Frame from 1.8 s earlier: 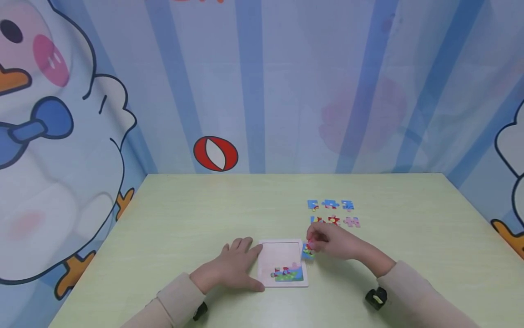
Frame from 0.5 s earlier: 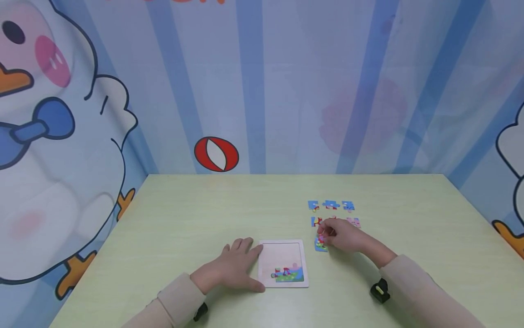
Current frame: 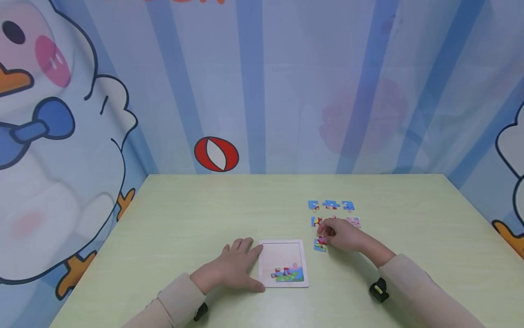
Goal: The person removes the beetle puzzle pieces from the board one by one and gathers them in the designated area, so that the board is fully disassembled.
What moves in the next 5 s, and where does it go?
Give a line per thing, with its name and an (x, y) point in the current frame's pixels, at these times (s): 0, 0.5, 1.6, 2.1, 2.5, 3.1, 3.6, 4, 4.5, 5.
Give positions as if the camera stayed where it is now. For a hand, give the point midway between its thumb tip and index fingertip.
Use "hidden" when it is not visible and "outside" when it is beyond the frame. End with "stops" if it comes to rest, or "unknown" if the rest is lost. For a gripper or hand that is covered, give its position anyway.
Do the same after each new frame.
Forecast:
right hand: (316, 232) (312, 227) (285, 250) (279, 262) (278, 264) (278, 267) (279, 268) (279, 268) (279, 265) (278, 262)

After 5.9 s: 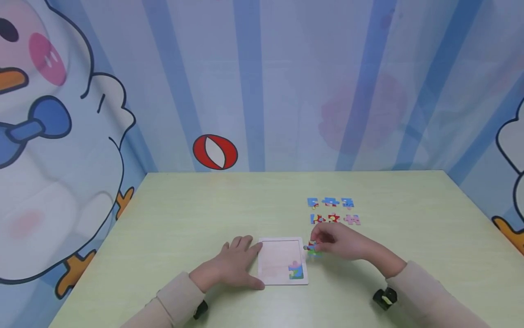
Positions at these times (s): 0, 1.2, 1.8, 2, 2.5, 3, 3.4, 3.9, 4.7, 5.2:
green and red edge puzzle piece: (314, 249) (338, 243) stops
right hand: (309, 240) (330, 234) (331, 235) (331, 235) (332, 235) (330, 235) (322, 230) (306, 237) (291, 257) (290, 261)

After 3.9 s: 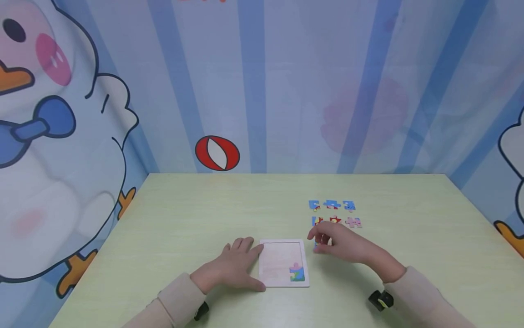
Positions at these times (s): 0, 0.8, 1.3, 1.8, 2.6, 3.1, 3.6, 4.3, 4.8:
pink, green and blue corner puzzle piece: (297, 273) (297, 273) (296, 273) (296, 274) (296, 273) (296, 273) (297, 272) (333, 248) (355, 242)
right hand: (307, 239) (292, 259) (292, 263) (291, 267) (291, 266) (292, 262) (294, 259) (325, 237) (347, 232)

